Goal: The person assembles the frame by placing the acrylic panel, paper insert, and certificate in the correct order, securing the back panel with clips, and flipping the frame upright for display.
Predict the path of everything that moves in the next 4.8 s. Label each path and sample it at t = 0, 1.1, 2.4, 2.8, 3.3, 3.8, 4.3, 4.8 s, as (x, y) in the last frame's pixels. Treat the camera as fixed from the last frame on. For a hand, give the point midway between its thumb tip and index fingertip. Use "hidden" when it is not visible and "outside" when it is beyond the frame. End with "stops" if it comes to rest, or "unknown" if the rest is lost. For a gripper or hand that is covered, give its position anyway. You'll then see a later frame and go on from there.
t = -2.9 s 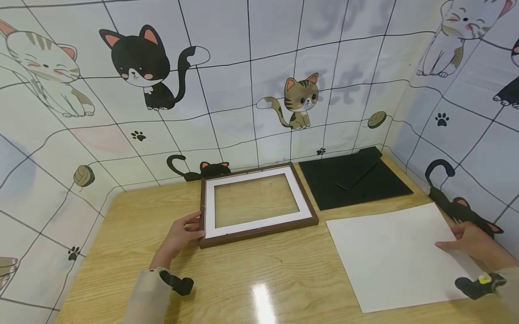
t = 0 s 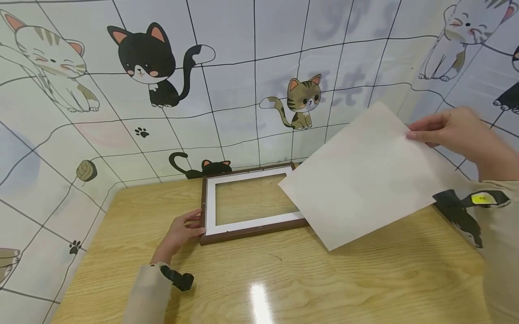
white paper sheet: (369, 177) (278, 174) (256, 196) stops
right hand: (409, 132) (323, 145) (297, 177) (297, 180) (298, 182) (298, 181) (333, 176) unknown

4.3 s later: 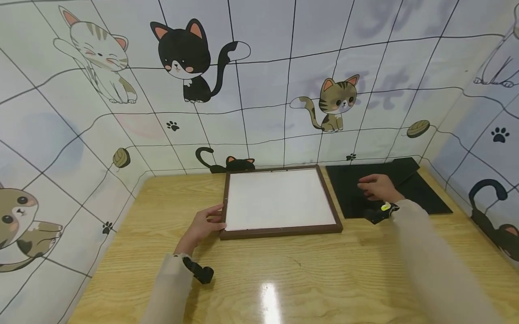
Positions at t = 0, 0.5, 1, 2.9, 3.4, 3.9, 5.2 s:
black back panel with stand: (392, 185) (392, 185) (392, 185) hidden (387, 187) (390, 179) (344, 180)

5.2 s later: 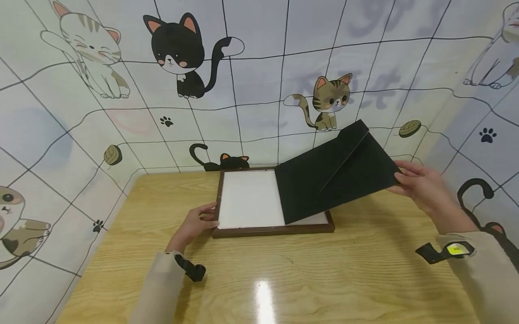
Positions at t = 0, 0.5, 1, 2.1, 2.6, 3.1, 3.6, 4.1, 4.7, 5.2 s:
black back panel with stand: (334, 176) (305, 179) (283, 186) (271, 194) stops
right hand: (395, 167) (363, 173) (339, 183) (324, 203) (324, 206) (324, 206) (323, 207) (323, 206) (326, 202) (327, 204)

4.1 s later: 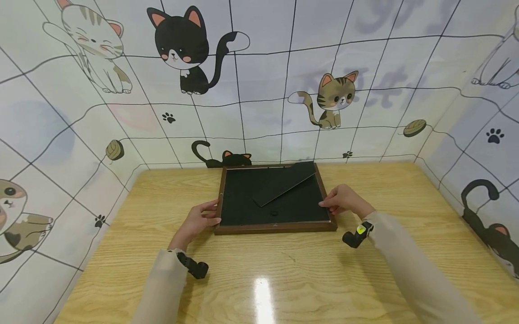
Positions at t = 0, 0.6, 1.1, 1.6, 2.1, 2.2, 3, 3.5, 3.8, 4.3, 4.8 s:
black back panel with stand: (273, 194) (272, 194) (274, 196) (278, 211) (284, 232) (286, 235) stops
brown wooden picture frame: (274, 197) (274, 197) (275, 199) (279, 213) (285, 234) (286, 237) stops
left hand: (222, 210) (222, 210) (222, 212) (223, 229) (226, 253) (226, 257) (231, 238) (233, 237) (235, 236) (236, 236) (241, 238)
right hand: (326, 205) (328, 201) (330, 203) (338, 216) (349, 238) (350, 241) stops

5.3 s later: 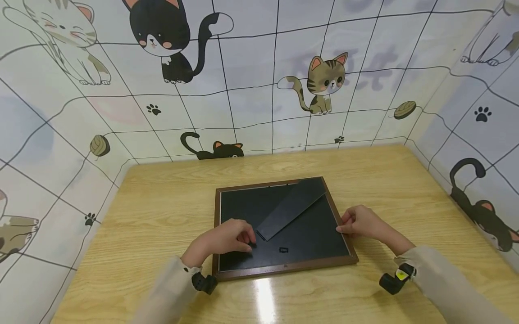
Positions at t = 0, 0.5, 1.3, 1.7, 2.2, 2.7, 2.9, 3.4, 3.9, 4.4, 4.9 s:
left hand: (255, 248) (268, 268) (278, 268) (260, 269) (249, 270) (248, 263) (249, 259) (255, 240) (274, 210) (289, 194) (292, 191)

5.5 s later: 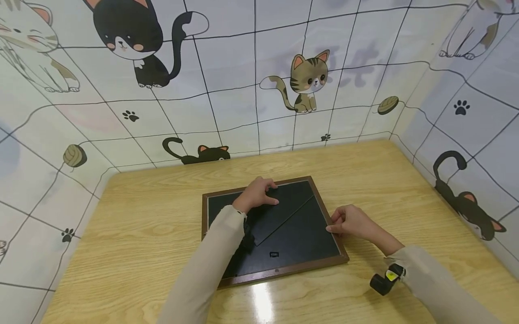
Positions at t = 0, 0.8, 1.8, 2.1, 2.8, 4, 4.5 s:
left hand: (281, 195) (276, 198) (269, 223) (268, 222) (263, 223) (243, 233) (216, 251)
right hand: (333, 228) (333, 224) (315, 185) (315, 179) (304, 175) (315, 179) (333, 214)

